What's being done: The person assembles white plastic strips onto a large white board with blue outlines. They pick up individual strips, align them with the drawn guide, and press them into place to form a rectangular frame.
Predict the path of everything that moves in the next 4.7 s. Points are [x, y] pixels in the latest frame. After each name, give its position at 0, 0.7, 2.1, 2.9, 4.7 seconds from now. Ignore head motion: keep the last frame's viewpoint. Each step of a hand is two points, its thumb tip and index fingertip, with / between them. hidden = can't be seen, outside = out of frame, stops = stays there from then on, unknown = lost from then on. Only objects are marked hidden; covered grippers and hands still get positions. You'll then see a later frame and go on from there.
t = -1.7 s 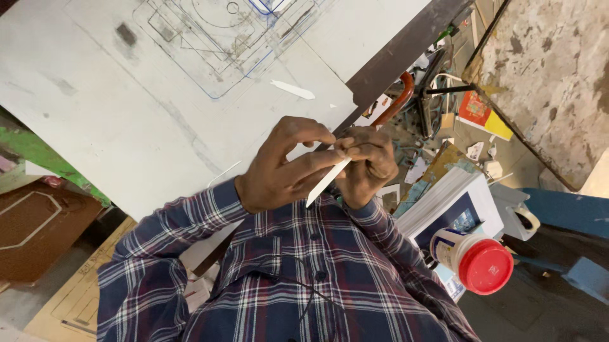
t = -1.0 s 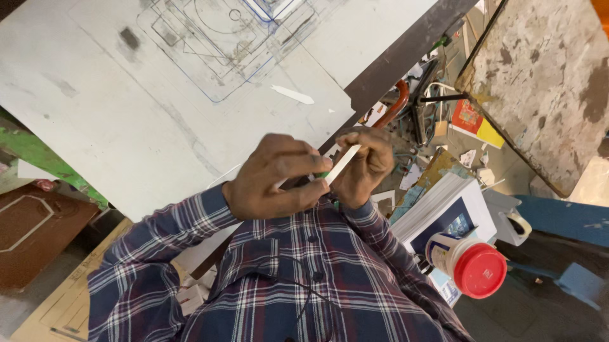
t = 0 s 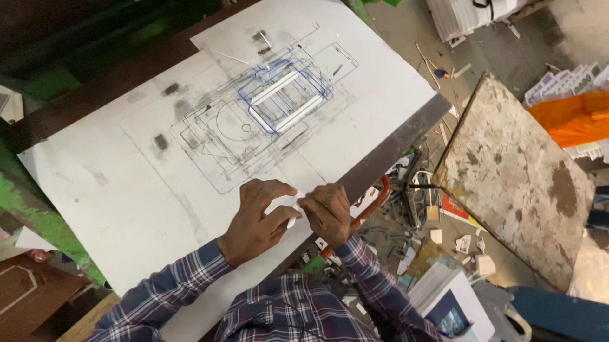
white plastic strip with mitred ends: [295, 211] [287, 103] [257, 106] [254, 106] [267, 107]
left hand: [291, 218]/[294, 215] [283, 126]/[261, 93] [259, 116]/[248, 96] [256, 112]/[246, 90] [242, 108]/[233, 100]
right hand: [301, 201]/[302, 198] [296, 116]/[294, 112] [299, 147]/[280, 137] [297, 145]/[281, 138] [281, 128]/[270, 112]

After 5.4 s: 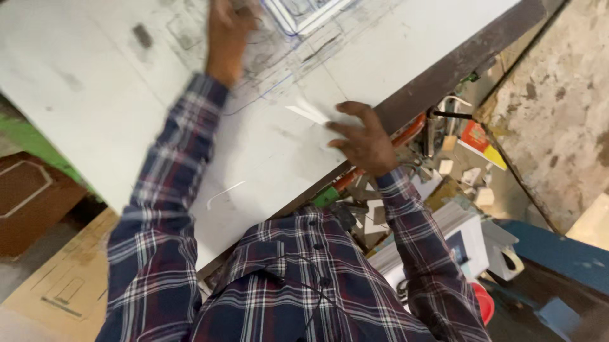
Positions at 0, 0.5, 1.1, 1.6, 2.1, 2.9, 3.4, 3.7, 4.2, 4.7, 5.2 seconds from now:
white plastic strip with mitred ends: [313, 111] [328, 177] [310, 227] [341, 203] [358, 179] [335, 113] [349, 5] outside outside outside outside
left hand: [263, 22]/[262, 8] [327, 188]/[340, 163] [329, 233]/[335, 229] [321, 225]/[314, 216] [324, 199]/[309, 181] [339, 152]/[342, 139] outside outside outside outside outside
right hand: [330, 143]/[332, 126] [358, 169]/[365, 169] [338, 212]/[348, 199] [367, 205]/[372, 188] [342, 175]/[346, 177] [343, 107]/[347, 100] [371, 3]/outside outside outside outside outside

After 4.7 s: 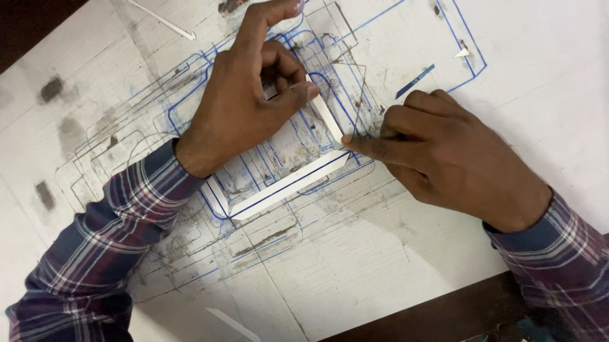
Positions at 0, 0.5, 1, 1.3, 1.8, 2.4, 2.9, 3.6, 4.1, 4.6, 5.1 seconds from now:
white plastic strip with mitred ends: [327, 117] [328, 116] [326, 111] [326, 114] [325, 113] [323, 109] [320, 110] [303, 121] stops
white plastic strip with mitred ends: [233, 324] [233, 324] [233, 324] [233, 324] [233, 324] [233, 324] [233, 324] [233, 324] [233, 324] [233, 324] outside
left hand: [311, 89]/[291, 12] [315, 91]/outside [313, 79]/outside [315, 83]/outside [315, 81]/outside [307, 73]/outside [302, 77]/outside [300, 74]/outside [293, 78]/outside [171, 313]/[165, 270] outside
right hand: [381, 166]/[349, 143] [381, 167]/[348, 144] [380, 171]/[347, 146] [378, 174]/[347, 148] [380, 175]/[347, 148] [380, 174]/[349, 148] [391, 169]/[350, 149] [378, 180]/[350, 152] [379, 151]/[373, 137] [296, 306]/[291, 306] outside

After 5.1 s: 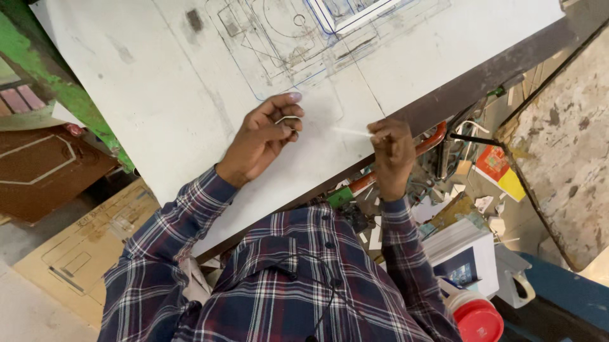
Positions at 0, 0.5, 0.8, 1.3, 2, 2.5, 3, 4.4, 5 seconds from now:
white plastic strip with mitred ends: [354, 133] [328, 205] [337, 205] [354, 187] [340, 176] [340, 160] [356, 64] outside outside
left hand: [293, 132]/[301, 101] [345, 203]/[348, 189] [343, 211]/[340, 203] [334, 213]/[332, 208] [335, 190]/[327, 168] [337, 184]/[327, 185] [342, 76]/[333, 36] outside outside
right hand: [370, 130]/[373, 133] [340, 181]/[352, 176] [353, 180]/[360, 176] [368, 173]/[376, 168] [330, 158]/[343, 161] [336, 154]/[348, 152] [364, 62]/[369, 52] outside outside

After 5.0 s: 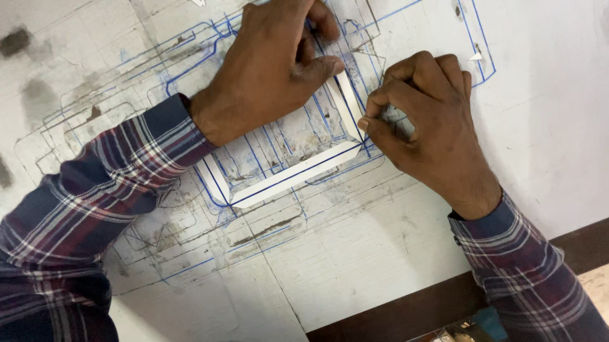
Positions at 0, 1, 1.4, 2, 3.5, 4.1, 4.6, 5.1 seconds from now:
left hand: [337, 63]/[331, 9] [336, 62]/[331, 13] [336, 61]/[328, 14] [342, 64]/[329, 2] [343, 37]/outside [336, 39]/outside [313, 87]/outside [232, 128]/outside
right hand: [365, 124]/[374, 117] [367, 126]/[376, 118] [365, 129]/[375, 120] [368, 128]/[376, 120] [364, 132]/[374, 119] [367, 127]/[374, 117] [400, 76]/[401, 90] [385, 79]/[393, 82]

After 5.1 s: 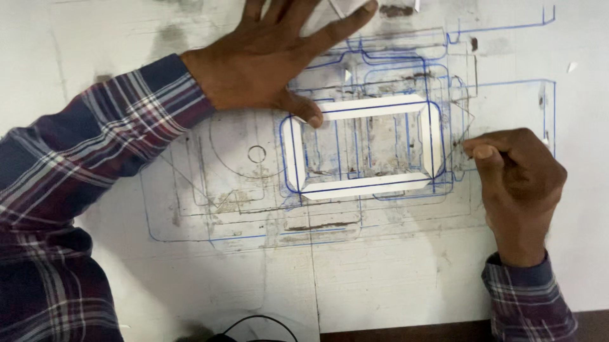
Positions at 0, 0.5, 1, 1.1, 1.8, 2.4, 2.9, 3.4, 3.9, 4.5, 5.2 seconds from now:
left hand: [322, 137]/[363, 21] [333, 130]/[386, 18] unknown
right hand: [477, 142]/[473, 148] [470, 146]/[473, 151] [473, 149]/[474, 151] [472, 150]/[473, 152] [449, 156]/[457, 158] [447, 159]/[452, 161] [410, 186]/[448, 135] [426, 183]/[467, 120] [420, 184]/[456, 124] [440, 179]/[487, 120] [460, 180]/[470, 153]

